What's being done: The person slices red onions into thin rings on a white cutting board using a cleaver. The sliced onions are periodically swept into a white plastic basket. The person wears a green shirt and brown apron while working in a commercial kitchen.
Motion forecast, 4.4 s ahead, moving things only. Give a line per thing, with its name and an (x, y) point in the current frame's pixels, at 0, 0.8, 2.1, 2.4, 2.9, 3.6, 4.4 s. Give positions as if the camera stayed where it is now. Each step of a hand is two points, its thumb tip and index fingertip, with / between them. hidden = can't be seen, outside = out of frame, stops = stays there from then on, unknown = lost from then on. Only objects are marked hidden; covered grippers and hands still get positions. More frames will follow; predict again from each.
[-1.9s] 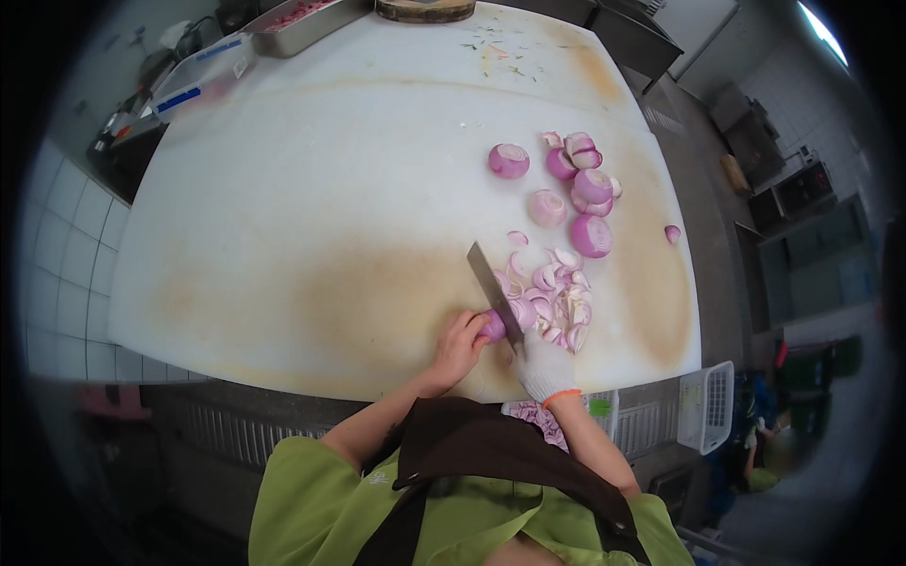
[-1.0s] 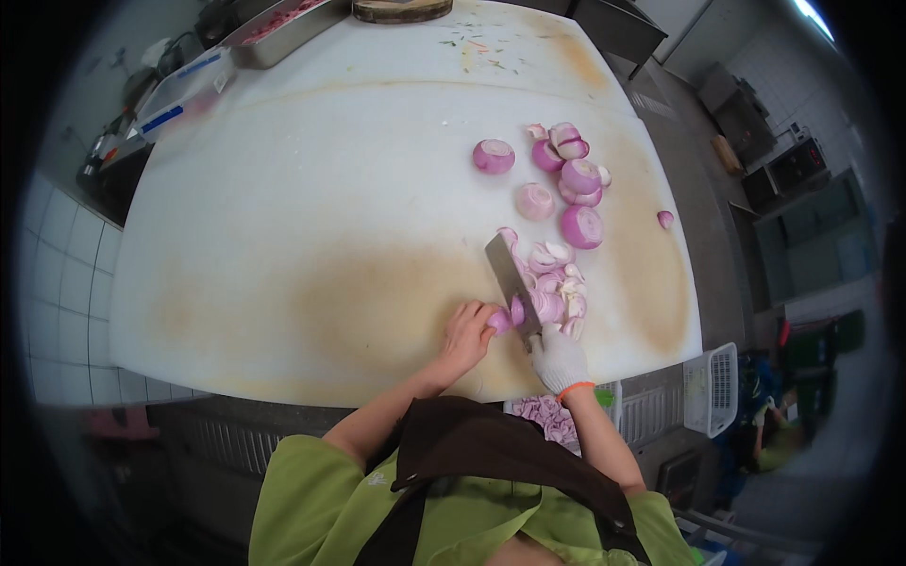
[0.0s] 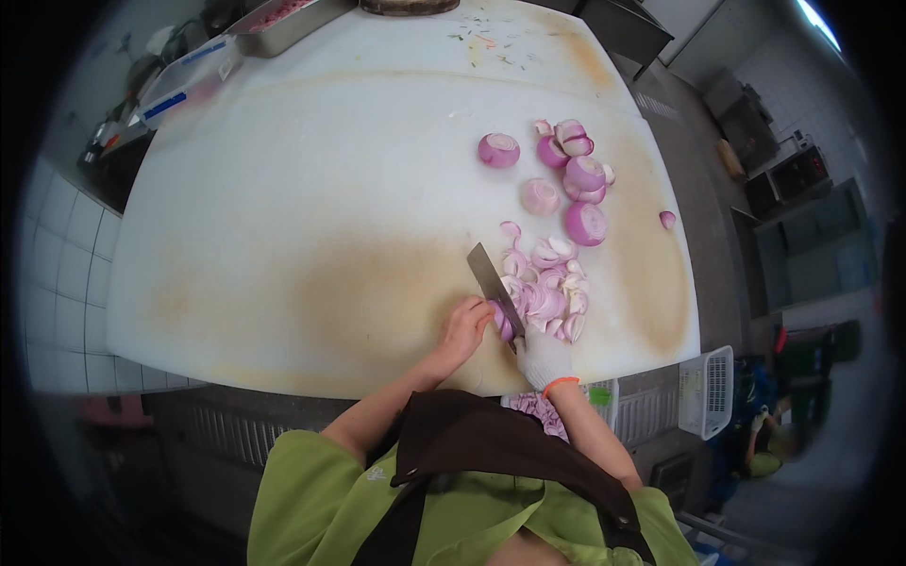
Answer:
steel cleaver: (494, 287) (494, 281) (521, 318) (553, 352) (581, 426) (590, 491) (585, 370)
pile of sliced red onion: (549, 289) (549, 289) (551, 304) (577, 337) (590, 418) (578, 407) (578, 407)
large peeled red onion: (586, 224) (586, 224) (586, 224) (586, 224) (586, 224) (586, 224) (579, 250)
left hand: (489, 319)/(489, 314) (486, 316)/(485, 314) (550, 253)/(560, 248) (596, 300)/(603, 304) (634, 399)/(638, 402) (541, 460)/(575, 444) (564, 265)/(581, 231)
right hand: (518, 341)/(530, 338) (519, 340)/(531, 337) (521, 361)/(528, 365) (547, 392)/(551, 395) (564, 461)/(565, 467) (586, 536)/(591, 531) (574, 422)/(578, 426)

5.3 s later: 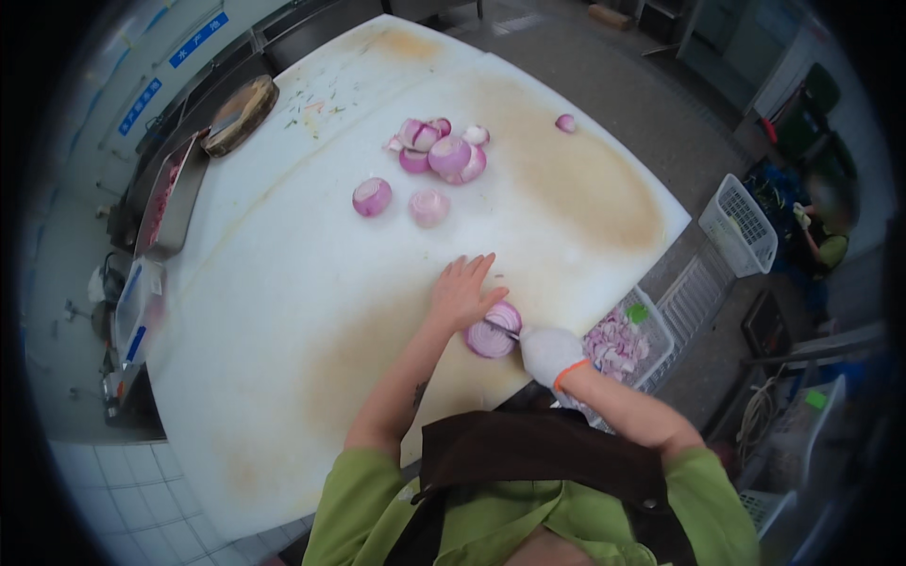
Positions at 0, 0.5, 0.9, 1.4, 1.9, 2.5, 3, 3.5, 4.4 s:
steel cleaver: (495, 327) (509, 279) (493, 296) (480, 288) (472, 267) (464, 275) (458, 292) (451, 300) (477, 286)
large peeled red onion: (493, 330) (497, 336) (461, 321) (470, 316) (466, 321) (466, 323) (464, 325) (462, 327) (472, 320)
red onion half: hidden (542, 263) (558, 256) stops
left hand: (500, 290)/(493, 255) (492, 351)/(495, 322) (464, 335)/(448, 309) (469, 337)/(462, 306) (467, 341)/(457, 313) (472, 341)/(459, 318) (472, 338)/(457, 322) (470, 337)/(458, 324) (480, 326)/(474, 311)
right hand: (533, 348)/(535, 347) (542, 316)/(551, 312) (529, 330)/(539, 328) (513, 325)/(521, 326) (510, 320)/(519, 318) (507, 327)/(518, 317) (503, 333)/(512, 315) (496, 333)/(504, 319) (518, 315)/(529, 307)

